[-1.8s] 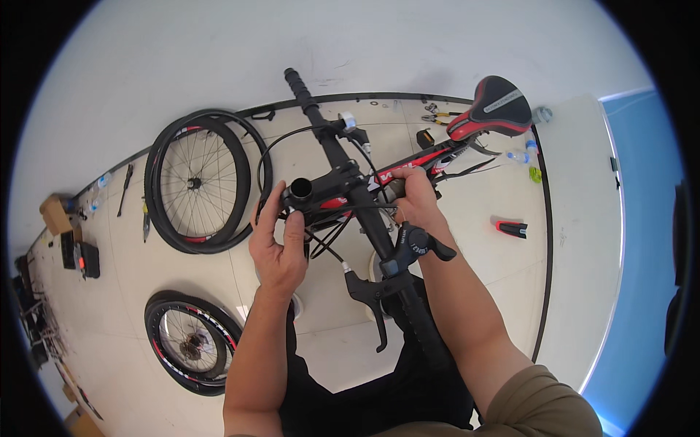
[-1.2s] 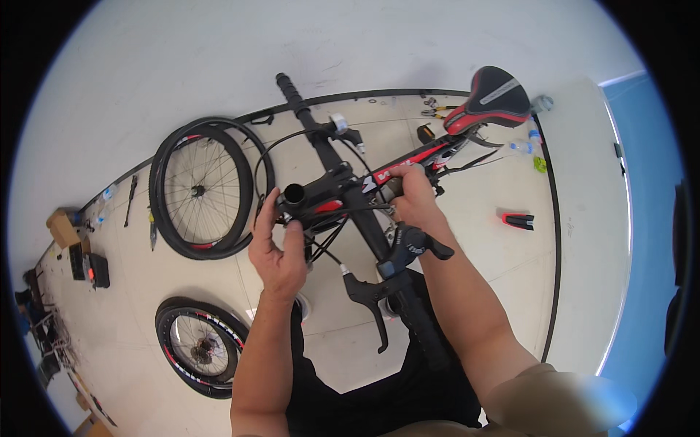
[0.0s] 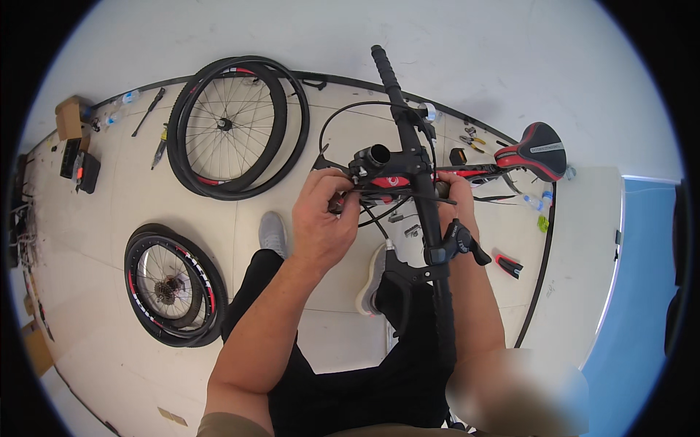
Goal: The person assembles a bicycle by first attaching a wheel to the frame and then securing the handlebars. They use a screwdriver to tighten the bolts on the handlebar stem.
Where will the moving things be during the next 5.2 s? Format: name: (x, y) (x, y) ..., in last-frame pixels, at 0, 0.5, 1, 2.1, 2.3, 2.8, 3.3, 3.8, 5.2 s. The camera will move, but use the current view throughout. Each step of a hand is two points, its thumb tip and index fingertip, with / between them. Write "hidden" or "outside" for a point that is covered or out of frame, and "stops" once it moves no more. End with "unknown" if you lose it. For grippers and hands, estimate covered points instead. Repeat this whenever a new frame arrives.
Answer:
black and red bicycle frame with handlebar: (431, 176) (427, 176) (425, 176) (416, 173) (438, 177) (434, 180) (427, 177) (416, 178) (441, 195)
grey-green electric screwdriver: (442, 189) (433, 190) (432, 188) (428, 186) (427, 183) (424, 180) (413, 174) (412, 174) (420, 277)
left hand: (353, 196)/(350, 187) (346, 203)/(350, 192) (338, 185)/(336, 178) (420, 277)/(427, 237) (463, 280)/(469, 224) (458, 250)/(458, 223) (448, 233)/(451, 193) (435, 268)/(414, 204) (378, 260)/(367, 212)
right hand: (439, 173)/(436, 171) (434, 171)/(436, 172) (434, 169)/(434, 169) (431, 169)/(431, 169) (432, 168)/(431, 170) (425, 173)/(422, 174) (416, 167)/(413, 164) (417, 166)/(417, 166) (440, 252)/(418, 243)

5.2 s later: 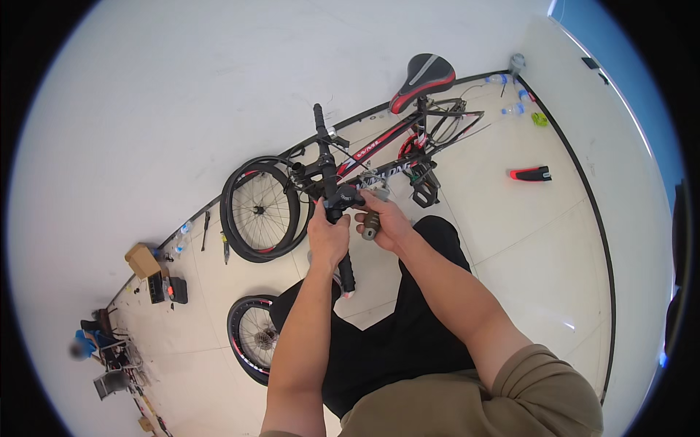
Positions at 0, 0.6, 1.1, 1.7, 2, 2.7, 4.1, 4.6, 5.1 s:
grey-green electric screwdriver: (374, 212) (373, 208) (372, 204) (372, 191) (370, 189) (367, 188) (366, 207) (361, 203) (359, 206)
left hand: (344, 218)/(325, 198) (347, 215)/(339, 200) (349, 214)/(340, 199) (347, 216)/(330, 197) (345, 216)/(328, 197) (334, 203)/(322, 193) (331, 200)/(330, 192) (340, 203)/(318, 193) (343, 224)/(318, 198)
right hand: (367, 188)/(359, 194) (364, 190)/(359, 190) (359, 192)/(351, 186) (358, 203)/(349, 189) (360, 203)/(349, 190) (355, 205)/(351, 188) (361, 186)/(349, 195) (355, 186)/(346, 193) (349, 191)/(339, 188)

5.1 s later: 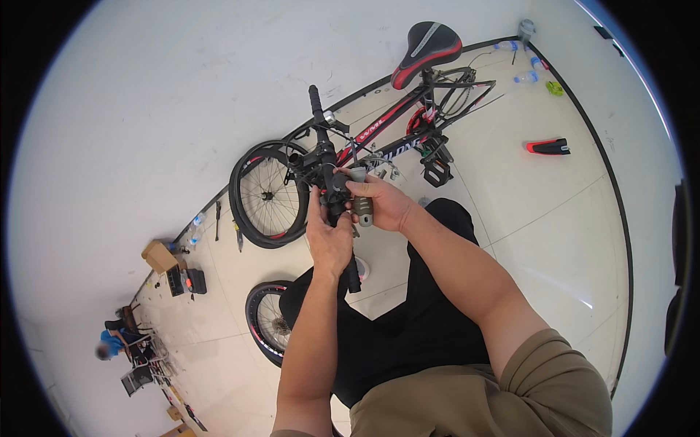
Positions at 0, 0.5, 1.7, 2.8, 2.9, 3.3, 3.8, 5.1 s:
grey-green electric screwdriver: (361, 194) (361, 179) (369, 182) (367, 192) (363, 183) (359, 173) stops
left hand: (345, 214)/(318, 187) (335, 208)/(321, 183) (338, 195)/(327, 178) stops
right hand: (349, 179)/(339, 176) (340, 189)/(340, 169) (358, 173)/(350, 173) (351, 181)/(343, 182) (342, 193)/(343, 181) (350, 191)/(346, 181) stops

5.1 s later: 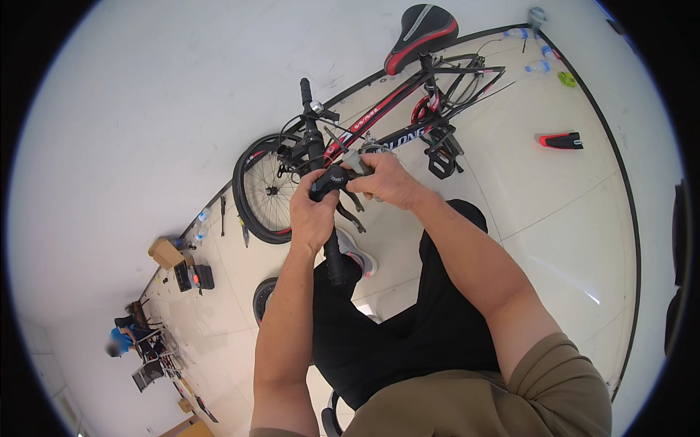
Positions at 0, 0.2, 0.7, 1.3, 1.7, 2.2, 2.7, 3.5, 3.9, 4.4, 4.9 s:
grey-green electric screwdriver: (357, 165) (358, 178) (349, 159) (347, 146) (348, 146) (345, 146) (340, 156) (346, 179) (338, 169) (322, 190) (322, 176)
left hand: (335, 192)/(327, 174) (335, 193)/(319, 174) (341, 198)/(326, 172) (343, 199)/(331, 177) (318, 180)/(322, 169) (324, 180)/(309, 168) (322, 232)/(295, 186) (301, 213)/(283, 183) (305, 204)/(291, 184) (305, 199)/(291, 182) (304, 198)/(291, 183)
right hand: (350, 188)/(347, 175) (344, 173)/(342, 175) (331, 158)/(332, 163) (328, 157)/(331, 153) (329, 155)/(332, 152) (326, 154)/(328, 152) (320, 166)/(322, 163) (332, 188)/(326, 187) (319, 175)/(322, 174) (305, 205)/(315, 178) (306, 192)/(311, 188)

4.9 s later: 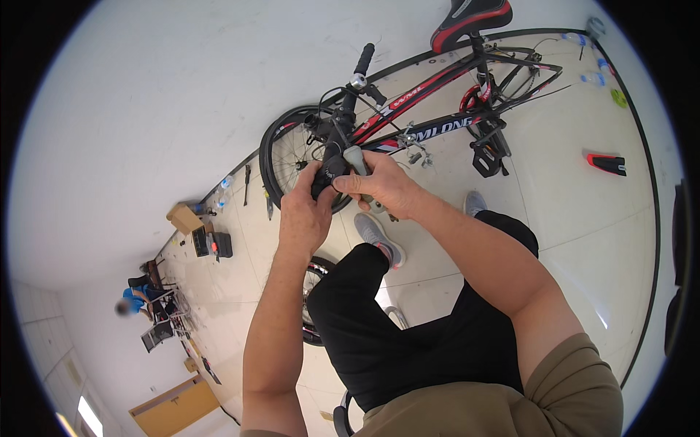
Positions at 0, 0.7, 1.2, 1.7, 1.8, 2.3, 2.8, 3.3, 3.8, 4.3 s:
grey-green electric screwdriver: (358, 164) (354, 158) (350, 157) (350, 159) (351, 157) (356, 159) (355, 162) (354, 162) (361, 157) (374, 159)
left hand: (334, 185)/(320, 166) (332, 188)/(321, 165) (335, 185)/(321, 164) (336, 187)/(323, 164) (335, 185)/(322, 163) (333, 179)/(312, 157) (323, 176)/(312, 171) stops
right hand: (337, 181)/(344, 176) (337, 191)/(345, 166) (344, 185)/(351, 173) (339, 188)/(342, 163) (343, 186)/(346, 167) (345, 191)/(345, 166) (343, 193)/(340, 161) (341, 191)/(337, 162) (359, 173)/(344, 154) (362, 157)/(355, 154)

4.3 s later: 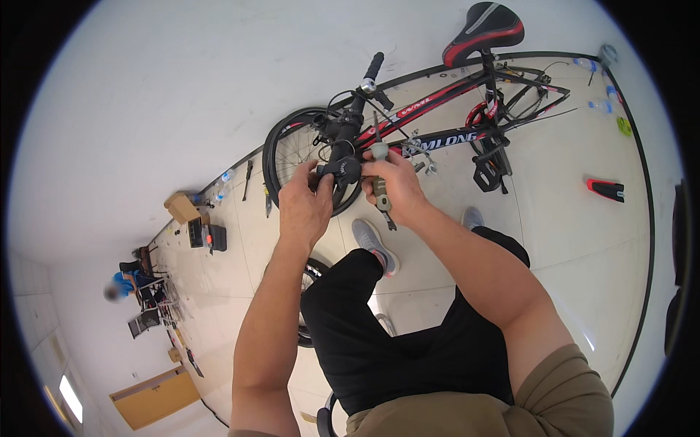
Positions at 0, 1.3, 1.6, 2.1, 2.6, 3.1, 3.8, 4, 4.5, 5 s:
grey-green electric screwdriver: (380, 165) (373, 173) (374, 175) (373, 173) (374, 173) (359, 165) (333, 180) (334, 181) (341, 182) (356, 162)
left hand: (327, 175)/(318, 167) (322, 178)/(318, 169) (322, 179)/(320, 168) (327, 180)/(319, 168) (336, 184)/(323, 168) (330, 184)/(315, 161) (324, 180)/(324, 158) (321, 176)/(321, 155) (325, 174)/(326, 155) (326, 171)/(327, 154)
right hand: (368, 161)/(361, 158) (356, 161)/(356, 171) (357, 161)/(356, 172) (356, 159)/(355, 172) (357, 159)/(355, 170) (341, 175)/(359, 154) (338, 198)/(325, 164) (335, 198)/(328, 169) (338, 195)/(337, 166) (333, 175)/(356, 155)

